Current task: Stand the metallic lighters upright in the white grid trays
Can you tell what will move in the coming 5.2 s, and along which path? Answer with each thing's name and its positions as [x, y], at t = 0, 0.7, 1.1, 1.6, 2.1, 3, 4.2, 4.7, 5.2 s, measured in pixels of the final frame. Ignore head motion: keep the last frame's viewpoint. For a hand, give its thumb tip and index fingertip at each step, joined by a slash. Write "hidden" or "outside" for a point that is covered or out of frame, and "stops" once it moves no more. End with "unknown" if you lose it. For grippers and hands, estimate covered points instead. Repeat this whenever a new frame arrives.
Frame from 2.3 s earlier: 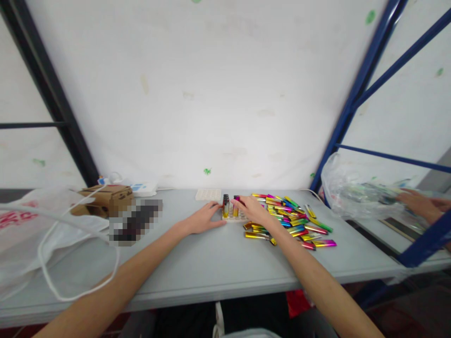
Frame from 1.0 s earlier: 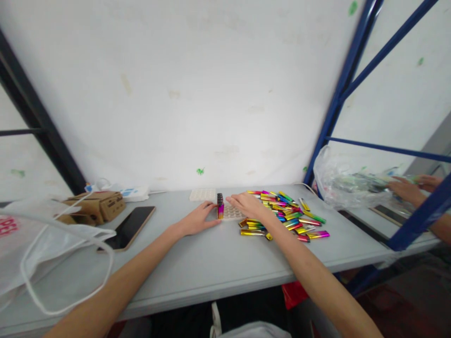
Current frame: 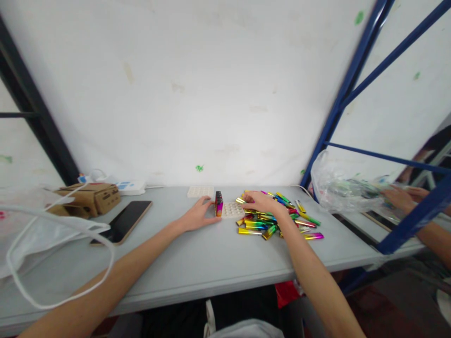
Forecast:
blue and gold lighter: [242, 200] [239, 194] [239, 193] [242, 195] [234, 197] [224, 203] stops
right hand: [242, 206]/[242, 204] [234, 187]/[234, 193] [237, 182]/[239, 199] [239, 186]/[241, 198] [232, 186]/[228, 195] [222, 200]/[228, 198] [220, 206]/[220, 202] [245, 189]/[241, 188] unknown

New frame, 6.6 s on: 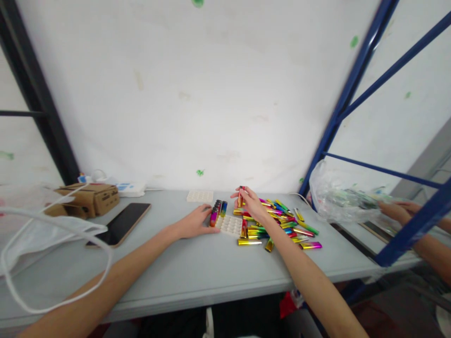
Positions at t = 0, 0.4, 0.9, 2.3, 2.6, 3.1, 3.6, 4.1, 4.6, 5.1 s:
red and gold lighter: [240, 198] [239, 198] [237, 200] [226, 210] stops
silver and gold lighter: hidden hidden hidden hidden hidden [243, 206] [240, 199] stops
right hand: [239, 190]/[237, 193] [234, 193]/[238, 204] [232, 198]/[237, 207] [220, 210]/[224, 211] [225, 209]/[230, 214] [248, 206]/[247, 207] [239, 193]/[240, 190] [235, 192]/[232, 194] [236, 196]/[240, 206] [232, 195]/[237, 204]

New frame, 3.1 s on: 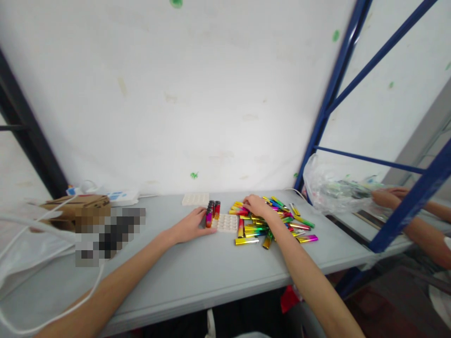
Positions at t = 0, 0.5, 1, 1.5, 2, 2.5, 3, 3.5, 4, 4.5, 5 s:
silver and gold lighter: [240, 205] [235, 198] [232, 200] [233, 198] [233, 197] [218, 210] [215, 215] stops
blue and gold lighter: hidden hidden hidden hidden hidden hidden hidden hidden [240, 208] [238, 192] [237, 198]
right hand: [244, 204]/[243, 206] [234, 193]/[235, 190] [229, 192]/[227, 194] [230, 196]/[235, 205] [227, 195]/[232, 204] [220, 205]/[225, 213] [215, 214]/[217, 217] [237, 210]/[237, 207] [244, 210]/[244, 210] [238, 196]/[239, 195] [233, 191]/[233, 196]

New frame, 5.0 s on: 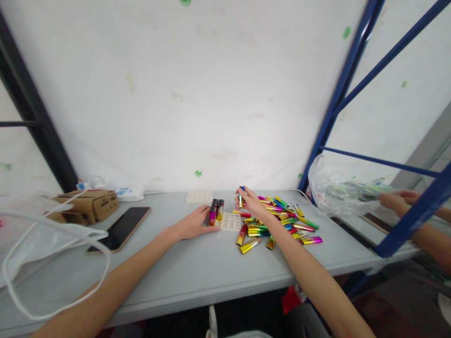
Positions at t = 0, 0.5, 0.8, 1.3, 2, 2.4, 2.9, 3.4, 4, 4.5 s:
blue and gold lighter: [240, 197] [237, 198] [238, 198] [232, 196] [222, 213] [219, 214] stops
pink and gold lighter: hidden hidden hidden hidden hidden hidden hidden [258, 200] [262, 189] [254, 193]
right hand: [237, 189]/[237, 195] [231, 197]/[237, 206] [230, 195]/[237, 205] [228, 197]/[231, 205] [219, 215]/[224, 219] [216, 221]/[225, 223] [260, 193]/[258, 190] [259, 201]/[260, 202] [254, 187]/[252, 189] unknown

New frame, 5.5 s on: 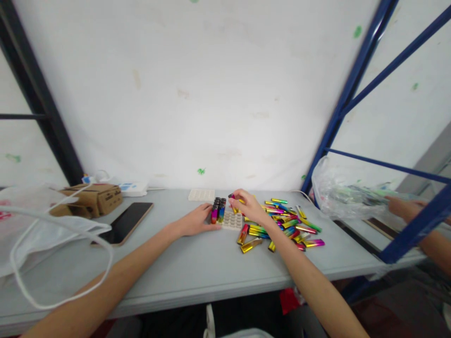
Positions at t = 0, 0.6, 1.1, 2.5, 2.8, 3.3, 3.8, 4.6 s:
pink and gold lighter: [233, 204] [220, 214] [220, 216] stops
red and gold lighter: hidden hidden hidden [240, 201] [236, 197] [242, 201] [242, 201] [230, 207]
right hand: [229, 199]/[232, 203] [217, 217]/[225, 217] [216, 218]/[227, 221] [238, 193]/[240, 198] [234, 193]/[235, 199] [239, 192]/[243, 206] [239, 190]/[240, 205] [227, 202]/[232, 202]

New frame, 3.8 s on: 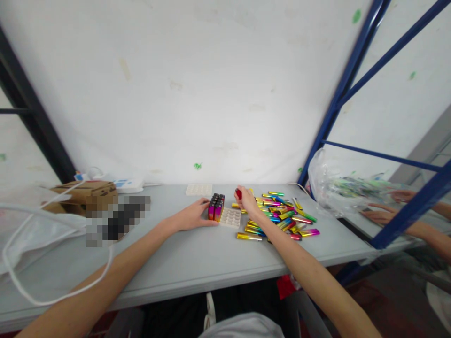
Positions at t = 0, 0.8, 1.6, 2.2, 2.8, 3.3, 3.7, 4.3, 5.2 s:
red and gold lighter: [239, 194] [227, 201] stops
silver and gold lighter: hidden hidden hidden [250, 193] [245, 185] [243, 191] [236, 191] [238, 191] [228, 207]
right hand: [236, 184]/[237, 198] [224, 196]/[229, 196] [236, 191]/[234, 193] [251, 195]/[250, 197] [246, 187]/[243, 181] [238, 182]/[236, 187] [231, 190]/[240, 200] [230, 192]/[238, 199] [223, 205]/[232, 212]

